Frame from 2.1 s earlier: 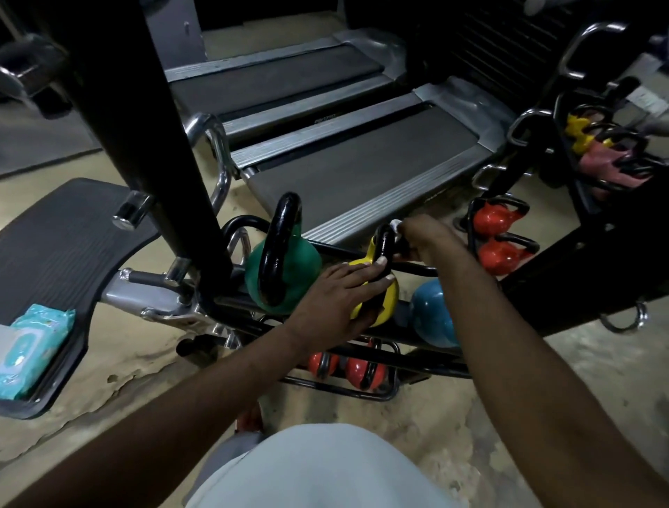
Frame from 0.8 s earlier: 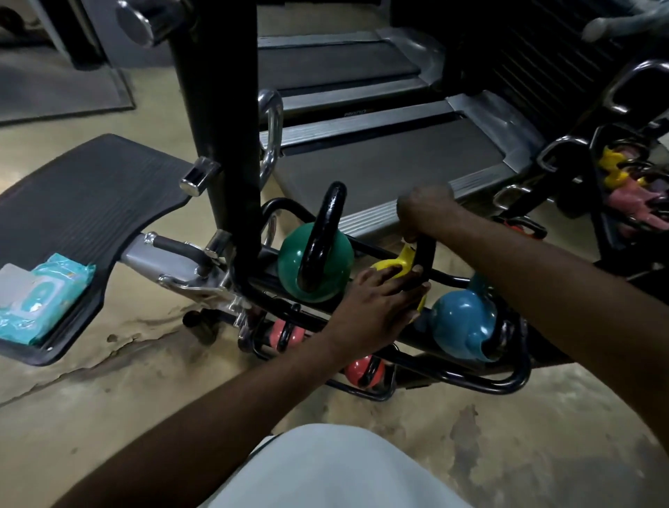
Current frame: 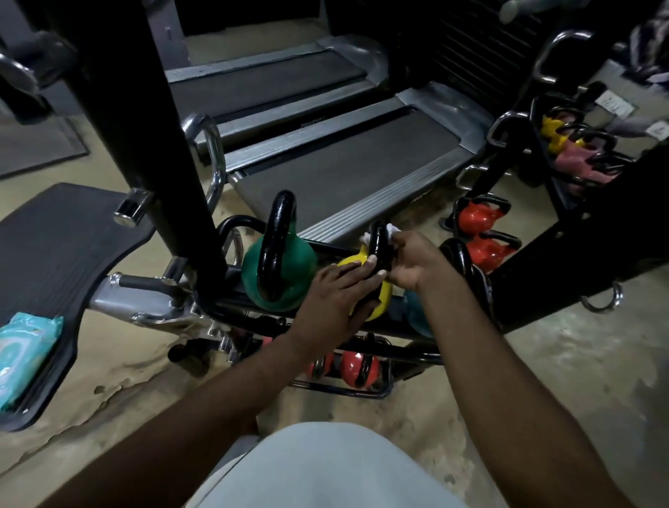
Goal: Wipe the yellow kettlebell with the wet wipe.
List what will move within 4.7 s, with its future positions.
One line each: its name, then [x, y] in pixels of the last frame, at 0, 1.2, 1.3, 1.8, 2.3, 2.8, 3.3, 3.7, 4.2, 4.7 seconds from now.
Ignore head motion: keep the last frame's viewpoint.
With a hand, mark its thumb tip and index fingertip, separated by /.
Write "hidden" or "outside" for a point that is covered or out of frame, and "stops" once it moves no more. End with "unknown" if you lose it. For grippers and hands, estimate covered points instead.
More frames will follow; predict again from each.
white wet wipe: [389, 234] [378, 241] [388, 240] [382, 253] [383, 252] [384, 250] [373, 287] [382, 280] [393, 270] [358, 291]
left hand: [376, 298]/[382, 272] [353, 362]/[372, 326] [354, 358]/[371, 328] [357, 360]/[371, 333] [356, 362]/[369, 337] [342, 367]/[366, 337] [349, 266]/[362, 246] [379, 235]/[384, 228] stops
right hand: [388, 236]/[377, 229] [376, 239]/[380, 231] [387, 240]/[386, 238] [377, 255]/[387, 256] [356, 260]/[364, 240] [375, 254]/[376, 253] [364, 291]/[374, 282] [362, 284]/[368, 277] [384, 273]/[371, 267] [358, 302]/[366, 287]

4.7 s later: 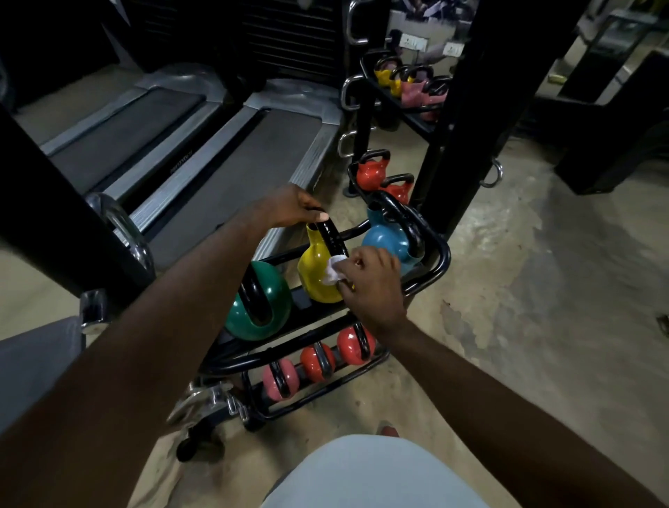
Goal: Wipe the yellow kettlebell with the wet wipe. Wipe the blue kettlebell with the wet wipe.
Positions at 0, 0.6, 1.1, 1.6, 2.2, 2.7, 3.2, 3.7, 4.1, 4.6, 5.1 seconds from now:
white wet wipe: [334, 270] [349, 287] [348, 259] [349, 292] [330, 272] [329, 242] [376, 274] [421, 241] [419, 252] [412, 256] [431, 241]
left hand: [326, 219]/[323, 210] [324, 216]/[320, 208] [326, 218]/[320, 211] [326, 218]/[321, 211] [324, 218]/[322, 212] [325, 218]/[322, 211] [324, 219]/[320, 214] [396, 202]/[390, 191] stops
right hand: [339, 278]/[338, 264] [353, 296]/[349, 279] [355, 268]/[350, 247] [352, 297]/[348, 288] [352, 273]/[342, 270] [327, 261]/[330, 253] [380, 272]/[371, 270] [429, 229]/[431, 229] [422, 265]/[416, 246] [416, 262]/[410, 251] [435, 246]/[426, 239]

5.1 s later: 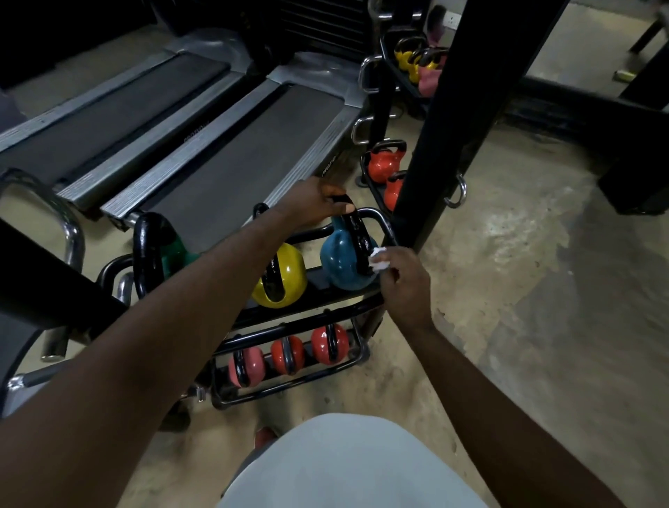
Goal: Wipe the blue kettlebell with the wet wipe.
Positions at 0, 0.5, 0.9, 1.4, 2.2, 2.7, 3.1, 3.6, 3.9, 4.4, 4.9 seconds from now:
white wet wipe: [377, 260] [356, 269] [371, 230] [348, 237] [332, 206] [333, 198] [326, 202] [351, 201] [335, 198] [335, 194] [334, 190]
left hand: [351, 206]/[346, 196] [351, 206]/[346, 197] [335, 204]/[330, 193] [378, 322]/[382, 281] [368, 295]/[369, 259] [360, 270]/[366, 238] [364, 270]/[365, 236] [358, 270]/[364, 235] [365, 268]/[366, 237] stops
right hand: [382, 265]/[372, 256] [359, 281]/[352, 269] [370, 234]/[364, 221] [347, 235]/[341, 230] [334, 208]/[332, 210] [334, 195]/[333, 193] [320, 202]/[328, 194] [349, 203]/[345, 202] [332, 200]/[336, 198] [332, 211]/[325, 203] [331, 190]/[343, 193]

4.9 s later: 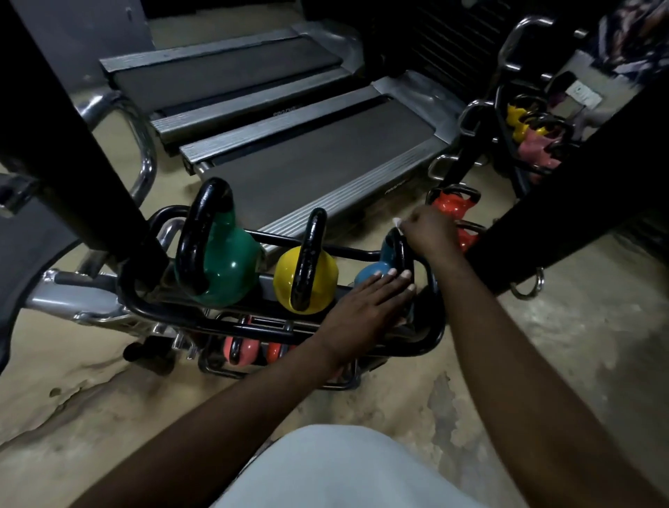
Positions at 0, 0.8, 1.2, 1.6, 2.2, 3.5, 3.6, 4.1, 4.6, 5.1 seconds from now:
white wet wipe: [397, 223] [408, 245] [410, 251] [411, 257] [413, 267] [411, 273] [412, 291] [405, 299] [398, 284] [400, 279]
left hand: [399, 320]/[411, 284] [391, 316]/[409, 283] [392, 354]/[411, 322] [389, 350]/[409, 316] [391, 353]/[403, 325] [373, 373]/[399, 338] [374, 336]/[393, 309] [411, 244]/[412, 230] [408, 243]/[416, 235] [407, 245]/[411, 237]
right hand: [394, 223]/[404, 230] [407, 238]/[407, 246] [384, 250]/[387, 236] [390, 266]/[392, 262] [412, 263]/[409, 262] [410, 272]/[404, 272] [412, 289]/[407, 291] [399, 308]/[407, 298] [392, 299]/[397, 287] [415, 265]/[405, 275]

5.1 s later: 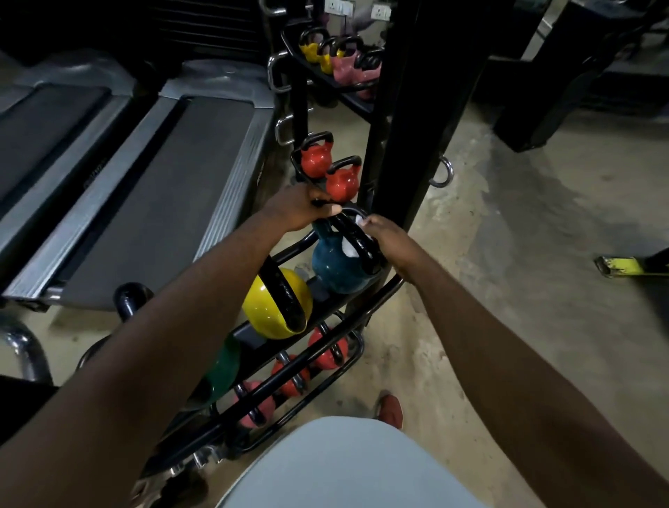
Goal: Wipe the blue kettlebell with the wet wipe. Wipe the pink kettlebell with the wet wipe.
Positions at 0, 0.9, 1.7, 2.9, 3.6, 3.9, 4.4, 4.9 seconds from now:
white wet wipe: [353, 239] [376, 273] [363, 251] [391, 375] [292, 430] [261, 415] [253, 419] [262, 420]
left hand: [339, 210]/[334, 201] [340, 209]/[334, 201] [341, 209]/[336, 201] [355, 347]/[358, 334] [251, 419]/[250, 405] [244, 386]/[236, 377] stops
right hand: [356, 219]/[355, 233] [376, 286]/[377, 274] [375, 243]/[364, 243] [392, 372]/[389, 364] [289, 430]/[287, 423] [262, 421]/[258, 412] [257, 425]/[253, 421] [264, 423]/[262, 421]

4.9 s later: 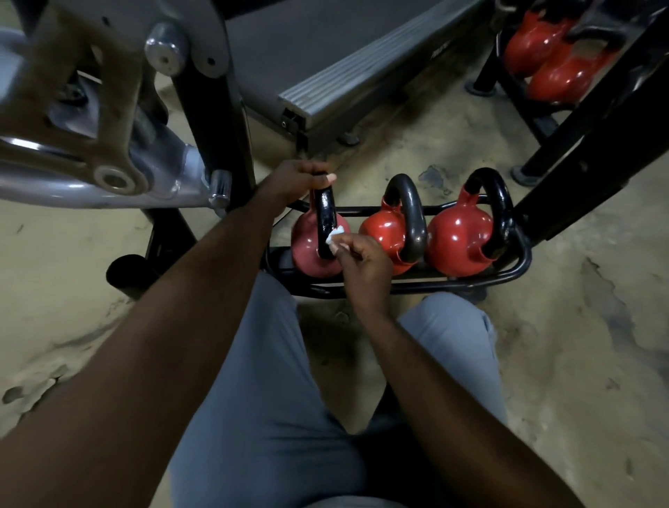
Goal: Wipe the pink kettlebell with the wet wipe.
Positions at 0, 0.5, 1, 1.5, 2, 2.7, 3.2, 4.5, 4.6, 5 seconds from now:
white wet wipe: [336, 237] [336, 222] [336, 196] [324, 193] [318, 200] [313, 181] [317, 170] [333, 181] [321, 180] hidden
left hand: [333, 180]/[331, 169] [333, 179]/[329, 170] [331, 256]/[334, 226] [338, 293]/[341, 241] [327, 275]/[338, 236] [335, 238]/[336, 207] [338, 233]/[335, 208] [335, 240]/[335, 209] [331, 248]/[334, 213] [340, 268]/[343, 229]
right hand: [336, 245]/[333, 239] [337, 217]/[335, 213] [341, 204]/[335, 191] [320, 188]/[320, 189] [316, 204]/[308, 194] [317, 167]/[304, 179] [311, 164]/[314, 170] [330, 179]/[330, 179] [322, 183]/[323, 178] [303, 189]/[303, 178]

